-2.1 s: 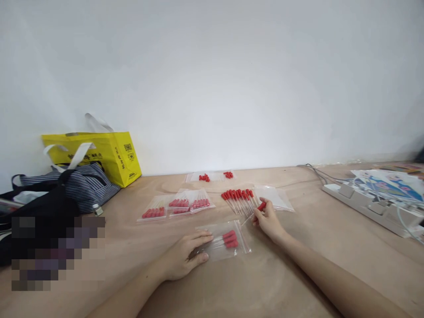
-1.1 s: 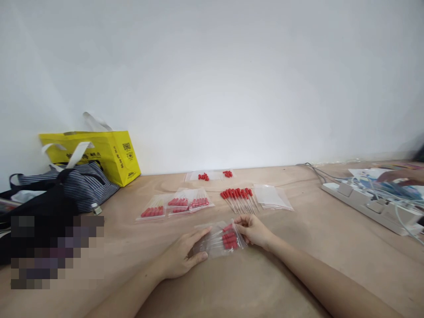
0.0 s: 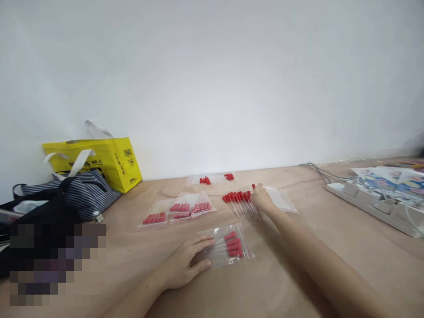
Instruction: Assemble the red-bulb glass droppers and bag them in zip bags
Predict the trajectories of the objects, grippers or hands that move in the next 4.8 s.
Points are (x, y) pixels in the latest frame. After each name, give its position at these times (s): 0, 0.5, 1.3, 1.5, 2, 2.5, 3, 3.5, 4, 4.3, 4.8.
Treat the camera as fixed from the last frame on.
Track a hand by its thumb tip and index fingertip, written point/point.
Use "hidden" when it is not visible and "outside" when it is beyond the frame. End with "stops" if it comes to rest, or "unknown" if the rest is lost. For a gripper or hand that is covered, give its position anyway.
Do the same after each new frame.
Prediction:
clear zip bag: (225, 245) (225, 245) (224, 244) (224, 243) (223, 242) (227, 247) (227, 243) (226, 239) (223, 231) (223, 229) (221, 226)
red-bulb glass dropper: (253, 197) (257, 215) (234, 229) (229, 232) (223, 234) (227, 238) hidden hidden hidden hidden hidden
left hand: (209, 263)/(216, 242) (209, 263)/(216, 243) (209, 262)/(215, 234) (208, 262)/(214, 232) (208, 261)/(213, 232) (209, 265)/(219, 243) (207, 241)/(209, 236) (212, 259)/(218, 253) (214, 252)/(219, 245) (212, 244)/(215, 246) (210, 240)/(213, 244)
right hand: (252, 196)/(255, 187) (256, 209)/(263, 202) (238, 226)/(239, 225) (237, 228)/(236, 228) (235, 228)/(234, 229) (245, 231)/(240, 222) (247, 244)/(250, 245) (239, 262)/(243, 255) (239, 245)/(235, 248) (240, 251)/(235, 245) (237, 244)/(237, 243)

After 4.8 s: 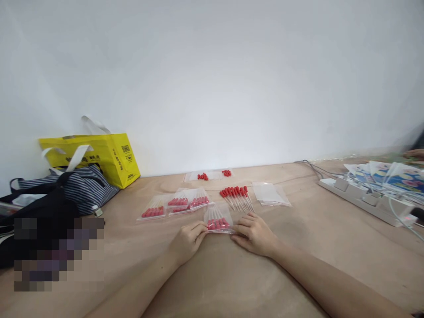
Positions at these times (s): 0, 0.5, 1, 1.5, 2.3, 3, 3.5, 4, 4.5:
clear zip bag: (218, 219) (218, 219) (217, 218) (216, 216) (219, 216) (220, 217) (223, 215) (218, 218) (235, 199)
left hand: (207, 231)/(210, 236) (206, 231)/(210, 235) (218, 231)/(223, 230) (222, 231)/(226, 231) (221, 230)/(226, 229) (218, 229)/(222, 230) (187, 225)/(191, 226) (210, 232)/(214, 234) (196, 207)/(202, 203)
right hand: (233, 235)/(233, 235) (237, 225)/(237, 231) (233, 227)/(233, 232) (231, 229)/(230, 234) (233, 225)/(232, 229) (232, 228)/(228, 230) (240, 220)/(234, 224) (229, 226)/(228, 230) (243, 207)/(244, 210)

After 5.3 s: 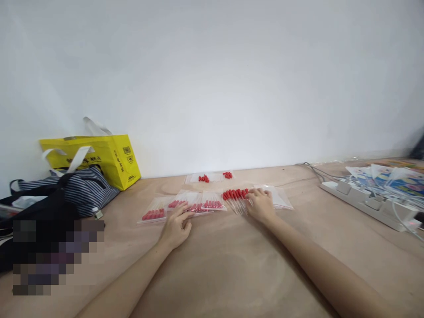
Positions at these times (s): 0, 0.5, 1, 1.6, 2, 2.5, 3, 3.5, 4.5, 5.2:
clear zip bag: (278, 197) (272, 196) (220, 230) (219, 235) (211, 236) (213, 238) (214, 237) (216, 241) (219, 244) (221, 240)
red-bulb glass dropper: (250, 199) (250, 199) (250, 199) (250, 199) (250, 199) (250, 199) (250, 199) (249, 199) (252, 215) (225, 242)
left hand: (187, 220)/(196, 215) (191, 220)/(196, 220) (203, 225)/(203, 216) (221, 245)/(220, 229) (225, 254)/(217, 227) (220, 254)/(218, 228) (211, 249)/(213, 223) (214, 255)/(216, 226) (219, 261)/(220, 232) (220, 256)/(218, 224)
right hand: (245, 201)/(245, 201) (264, 199)/(262, 203) (222, 259)/(212, 258) (229, 238)/(226, 221) (231, 233)/(231, 225) (233, 262)/(225, 242) (241, 275)/(221, 247) (244, 203)/(243, 205) (258, 196)/(259, 200) (233, 237)/(237, 234)

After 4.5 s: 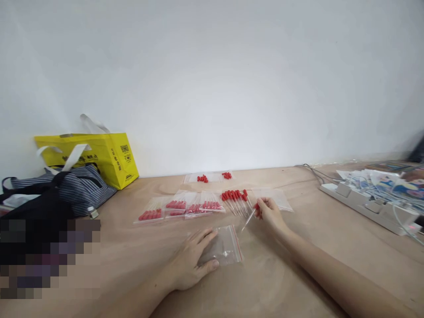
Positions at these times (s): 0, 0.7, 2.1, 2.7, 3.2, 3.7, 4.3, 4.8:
red-bulb glass dropper: (251, 216) (223, 244) (219, 248) (221, 245) stops
red-bulb glass dropper: (248, 200) (248, 200) hidden (252, 219) (231, 239) (223, 249) stops
red-bulb glass dropper: hidden hidden (248, 203) (248, 203) (248, 203) (248, 203) (249, 203) (255, 214)
left hand: (216, 264)/(218, 233) (218, 258)/(216, 225) (205, 266)/(211, 239) (207, 263)/(211, 235) (208, 264)/(212, 234) (208, 265)/(212, 234) (202, 261)/(209, 238) (202, 263)/(211, 239)
right hand: (257, 197)/(258, 201) (231, 240)/(235, 236) unknown

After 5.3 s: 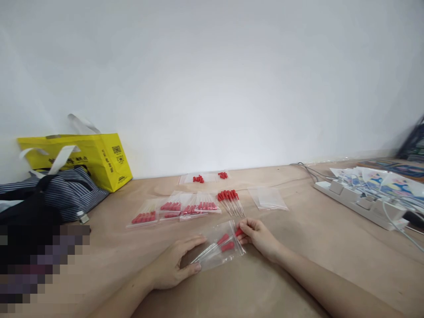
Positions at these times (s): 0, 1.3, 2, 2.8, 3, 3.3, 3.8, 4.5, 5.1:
red-bulb glass dropper: (230, 238) (215, 246) (215, 246) hidden hidden hidden hidden hidden hidden
red-bulb glass dropper: (238, 201) (237, 201) (248, 218) (218, 240) (216, 241) (215, 242) (216, 242) hidden hidden
red-bulb glass dropper: hidden hidden (239, 204) (239, 204) (239, 204) (239, 204) (246, 202) (227, 231) (214, 238)
right hand: (238, 222)/(239, 227) (235, 201)/(236, 197) (247, 211)/(251, 201) (224, 233)/(229, 237) (226, 230)/(229, 239) (238, 199)/(241, 202) (243, 197)/(245, 189) (234, 223)/(236, 222) (224, 227)/(226, 235)

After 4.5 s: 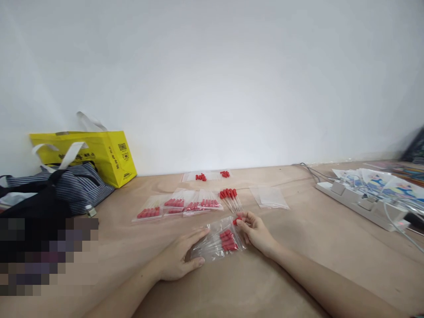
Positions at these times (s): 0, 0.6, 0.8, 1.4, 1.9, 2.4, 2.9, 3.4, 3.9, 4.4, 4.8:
clear zip bag: (219, 240) (217, 239) (218, 240) (217, 234) (216, 237) (215, 232) (214, 230) stops
red-bulb glass dropper: (229, 226) (217, 233) (215, 235) hidden hidden hidden hidden hidden hidden hidden hidden
left hand: (202, 261)/(210, 231) (202, 261)/(210, 230) (203, 261)/(211, 231) (197, 234)/(203, 224) (207, 255)/(208, 256) (211, 252)/(204, 251) (201, 251)/(201, 255) (205, 249)/(209, 250) (203, 248)/(205, 252) (204, 245)/(207, 247) (205, 243)/(209, 247)
right hand: (236, 220)/(238, 218) (226, 223)/(227, 231) (227, 224)/(231, 229) (233, 239)/(235, 238) (224, 250)/(226, 243) (214, 247)/(225, 238) (214, 246)/(221, 238) (238, 250)/(231, 243) (236, 241)/(234, 243) (234, 239)/(238, 244) (232, 238)/(232, 242)

